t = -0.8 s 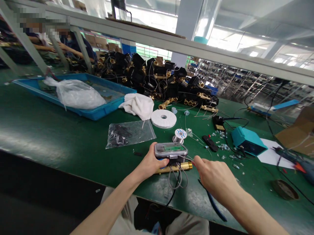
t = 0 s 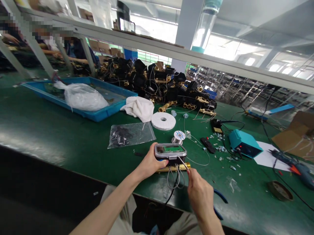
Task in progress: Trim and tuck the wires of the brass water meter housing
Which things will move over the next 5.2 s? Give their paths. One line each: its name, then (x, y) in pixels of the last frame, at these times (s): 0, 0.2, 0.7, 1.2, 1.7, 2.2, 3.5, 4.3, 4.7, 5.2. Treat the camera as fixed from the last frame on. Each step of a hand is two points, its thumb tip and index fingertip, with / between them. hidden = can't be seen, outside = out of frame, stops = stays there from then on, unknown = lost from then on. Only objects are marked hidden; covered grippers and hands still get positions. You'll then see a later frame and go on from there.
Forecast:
brass water meter with black housing and clear lid: (171, 159) (171, 159) (170, 159) (170, 160) (170, 159) (170, 159) (169, 157) (165, 155) (170, 158) (173, 168)
metal tweezers: (185, 165) (193, 169) (176, 161) (174, 161) (173, 162) (173, 162) (171, 157) (171, 137) (212, 157) (242, 180)
left hand: (168, 161)/(161, 145) (168, 160)/(160, 145) (168, 160)/(159, 145) (167, 161)/(160, 146) (167, 159)/(160, 145) (168, 159)/(157, 144) (167, 156)/(161, 145) (169, 163)/(155, 144) (169, 164)/(157, 142) (167, 183)/(158, 150)
right hand: (190, 175)/(189, 176) (197, 177)/(196, 175) (182, 167)/(182, 164) (181, 166)/(182, 167) (179, 170)/(178, 170) (178, 169)/(177, 173) (174, 164)/(173, 168) (174, 139)/(175, 144) (217, 166)/(213, 169) unknown

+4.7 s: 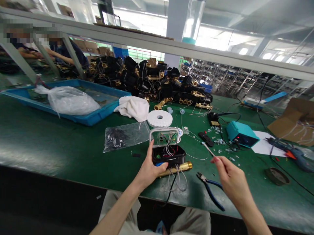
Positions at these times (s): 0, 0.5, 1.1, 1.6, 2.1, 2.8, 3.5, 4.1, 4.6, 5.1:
brass water meter with black housing and clear lid: (168, 157) (172, 166) (171, 160) (167, 158) (166, 161) (169, 162) (174, 155) (179, 150) (163, 160) (154, 159)
metal tweezers: (210, 151) (241, 171) (280, 195) stops
left hand: (167, 162)/(154, 141) (167, 182)/(155, 149) (169, 171)/(154, 144) (166, 162)/(151, 144) (160, 161)/(150, 150) (172, 155)/(172, 157) (148, 145)/(145, 137) (165, 143)/(157, 150) (157, 151)/(153, 151) (139, 166)/(141, 161)

